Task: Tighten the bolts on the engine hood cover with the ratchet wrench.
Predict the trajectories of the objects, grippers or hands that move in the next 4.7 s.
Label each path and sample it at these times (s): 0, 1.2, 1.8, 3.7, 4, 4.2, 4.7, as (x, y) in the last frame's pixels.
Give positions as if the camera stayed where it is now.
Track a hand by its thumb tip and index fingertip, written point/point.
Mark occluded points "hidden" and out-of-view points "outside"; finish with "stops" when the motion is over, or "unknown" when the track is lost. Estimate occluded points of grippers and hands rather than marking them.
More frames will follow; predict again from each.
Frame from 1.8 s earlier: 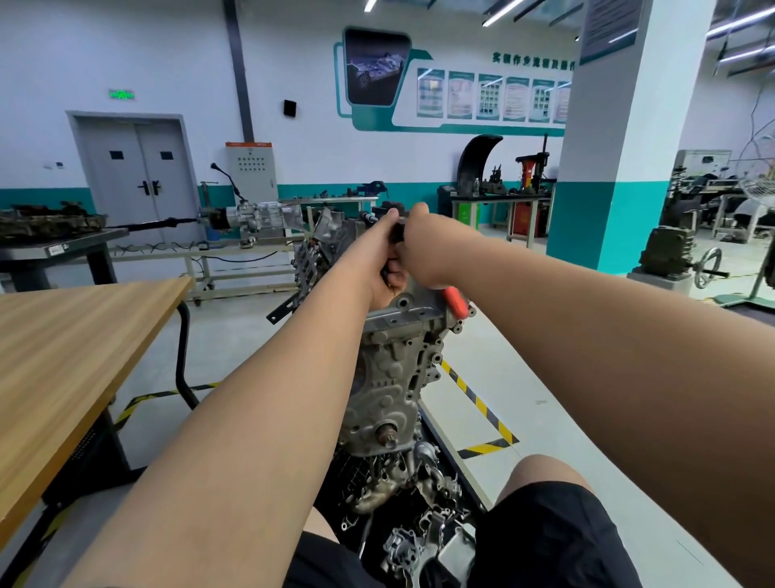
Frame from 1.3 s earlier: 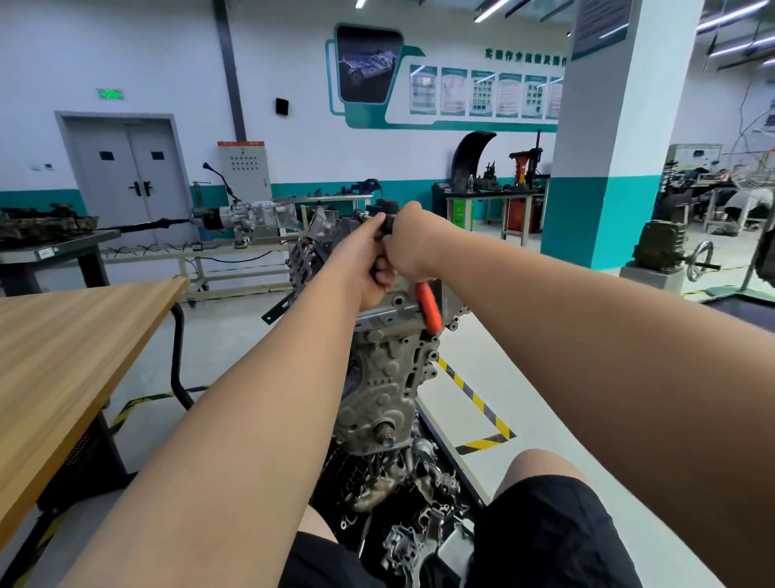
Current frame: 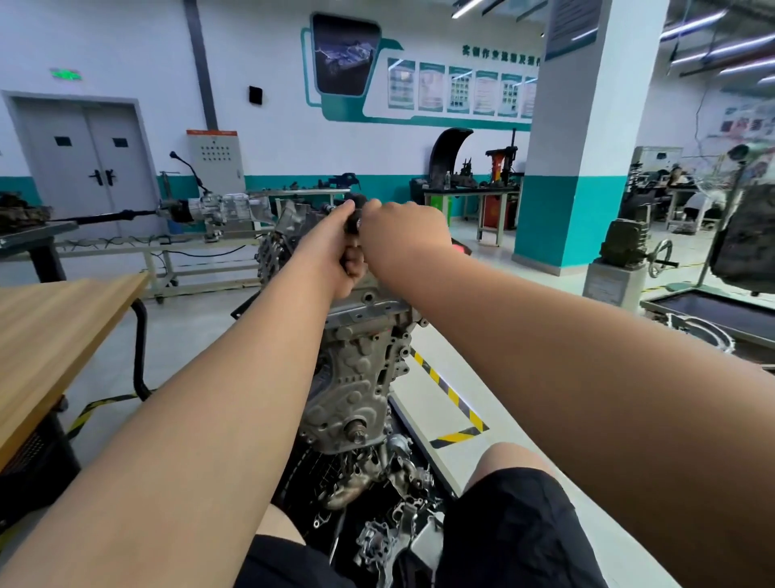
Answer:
red-handled ratchet wrench with black socket extension: (354, 223) (444, 227) (392, 304) (385, 294) (351, 232) (447, 240) (355, 206)
left hand: (356, 203)/(368, 221) (357, 210)/(361, 234) (364, 215)/(370, 238) (351, 208)/(368, 235) (360, 214)/(371, 233) (369, 219)/(369, 235) (358, 205)/(376, 234)
right hand: (374, 230)/(378, 213) (371, 240)/(370, 215) (357, 262)/(359, 262) (352, 255)/(356, 237) (357, 249)/(358, 246) (378, 249)/(376, 209) (366, 256)/(380, 224)

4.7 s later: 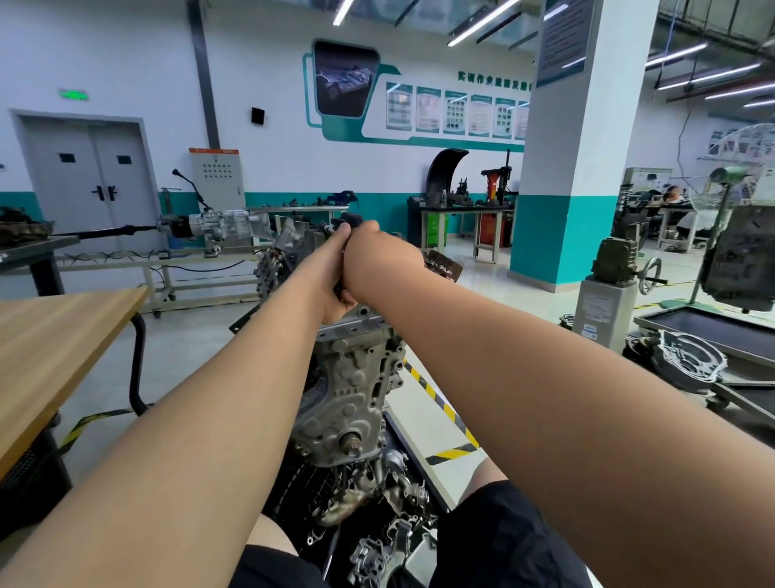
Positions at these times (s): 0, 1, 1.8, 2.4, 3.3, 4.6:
red-handled ratchet wrench with black socket extension: (351, 225) (391, 317) (431, 242) (379, 309) (371, 305) (360, 315)
left hand: (354, 225)/(370, 252) (355, 228)/(369, 254) (353, 232)/(348, 255) (347, 234)/(351, 255) (347, 235)/(353, 250) (349, 241)/(348, 264)
right hand: (361, 272)/(375, 243) (348, 264)/(357, 256) (365, 247)/(368, 225) (343, 274)/(344, 278) (348, 265)/(355, 278) unknown

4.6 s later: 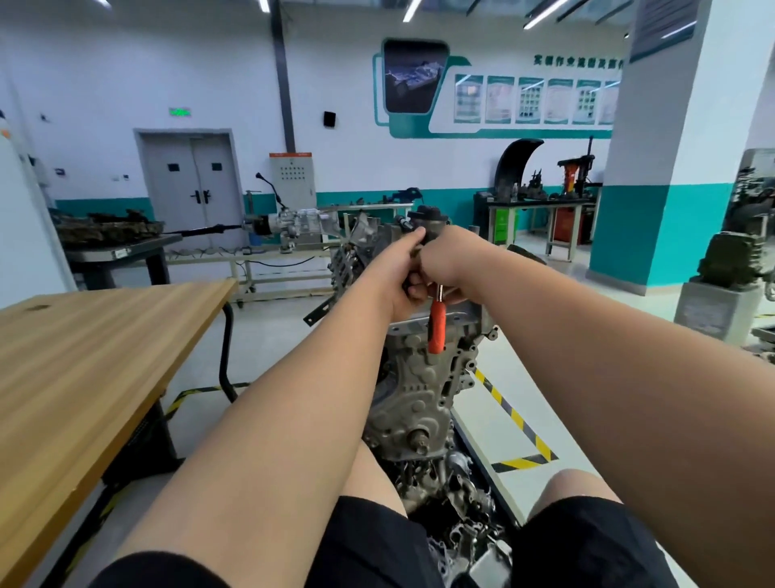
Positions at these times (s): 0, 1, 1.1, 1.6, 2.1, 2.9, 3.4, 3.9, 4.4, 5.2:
red-handled ratchet wrench with black socket extension: (437, 309) (456, 294) (413, 239) (439, 304) (514, 252) (429, 305) (532, 259) (497, 258) (433, 306) (476, 323)
left hand: (428, 233)/(426, 257) (424, 225)/(423, 244) (427, 227)/(419, 246) (417, 231)/(417, 250) (423, 239)/(414, 260) (421, 227)/(410, 254) (430, 232)/(418, 262) (429, 237)/(428, 257) (419, 233)/(419, 250) (426, 234)/(433, 259)

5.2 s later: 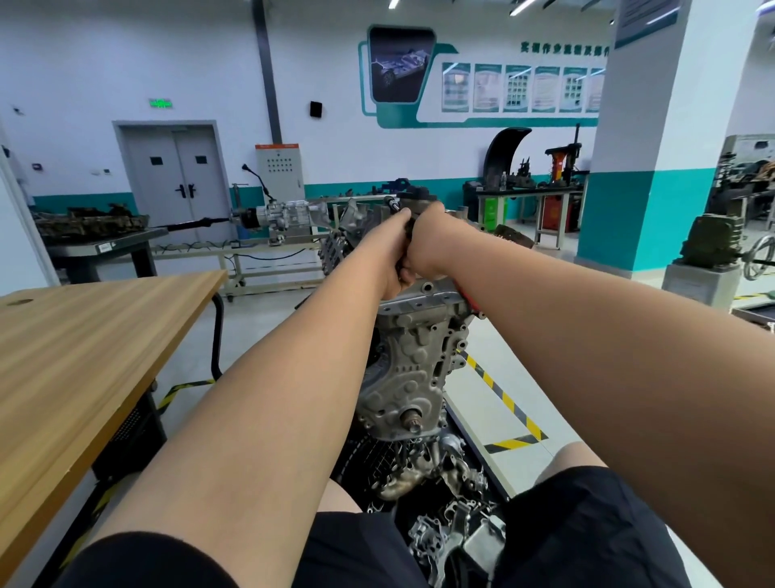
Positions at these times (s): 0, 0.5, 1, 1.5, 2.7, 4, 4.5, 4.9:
red-handled ratchet wrench with black socket extension: (466, 298) (409, 235) (415, 217) (439, 286) (439, 287) (461, 300) (508, 190) (446, 298)
right hand: (413, 251)/(420, 248) (428, 259)/(427, 227) (434, 227)/(438, 207) (428, 236)/(426, 237) (432, 241)/(420, 236) (431, 240)/(443, 250) (436, 220)/(438, 200) (419, 231)/(439, 241)

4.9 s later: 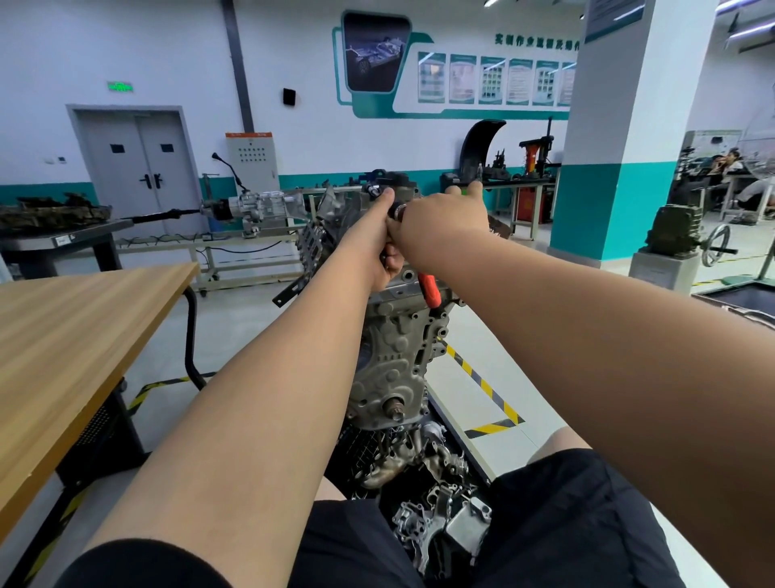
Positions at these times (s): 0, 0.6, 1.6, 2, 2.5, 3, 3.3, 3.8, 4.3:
red-handled ratchet wrench with black socket extension: (427, 284) (481, 155) (396, 214) (489, 200) (428, 282) (484, 221) (493, 209) (406, 276) (486, 202)
left hand: (394, 190)/(396, 230) (402, 183)/(409, 215) (396, 195)/(402, 222) (395, 191)/(406, 224) (392, 194)/(391, 233) (397, 200)/(398, 228) (398, 190)/(405, 222) (384, 202)/(388, 240) (381, 191)/(378, 221)
right hand: (399, 216)/(419, 227) (416, 198)/(415, 182) (423, 216)/(418, 206) (419, 214)/(415, 198) (400, 222)/(411, 232) (412, 224)/(412, 207) (417, 204)/(419, 190) (382, 210)/(419, 238) (402, 194)/(403, 201)

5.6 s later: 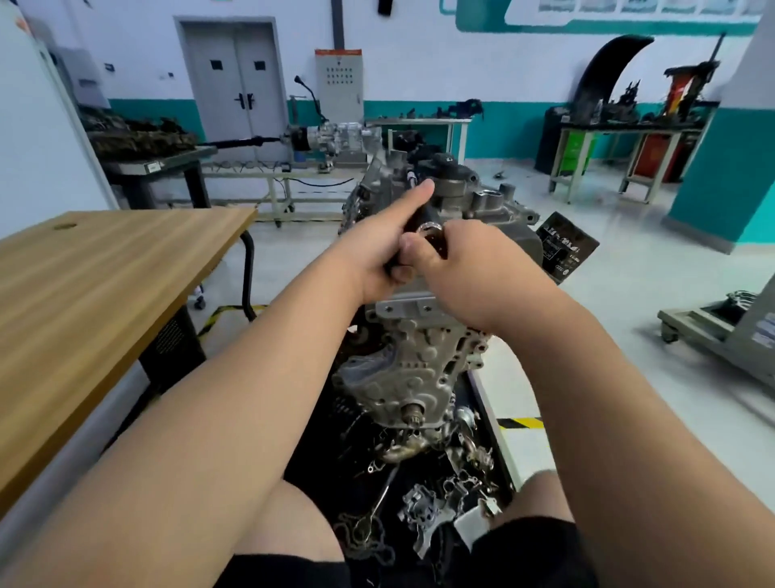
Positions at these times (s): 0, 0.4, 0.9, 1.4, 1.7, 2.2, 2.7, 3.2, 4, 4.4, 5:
red-handled ratchet wrench with black socket extension: (430, 233) (433, 215) (424, 213) (437, 207) (403, 276) (445, 223) (442, 204) (445, 202) (437, 225) (408, 308) (422, 220)
left hand: (436, 189)/(427, 228) (438, 187)/(462, 225) (430, 189)/(440, 220) (429, 176)/(455, 212) (433, 177)/(419, 252) (415, 148)/(399, 194) (420, 157)/(416, 170) (419, 156)/(409, 168) (419, 155)/(404, 175) (417, 155)/(401, 177) (418, 153)/(407, 170)
right hand: (400, 233)/(435, 267) (419, 218)/(463, 181) (406, 213)/(418, 184) (411, 201)/(429, 182) (429, 190)/(402, 217) (424, 210)/(433, 179) (425, 199)/(425, 191) (426, 198)/(438, 189) (421, 233)/(443, 204) (407, 211)/(421, 200) (390, 222)/(420, 190)

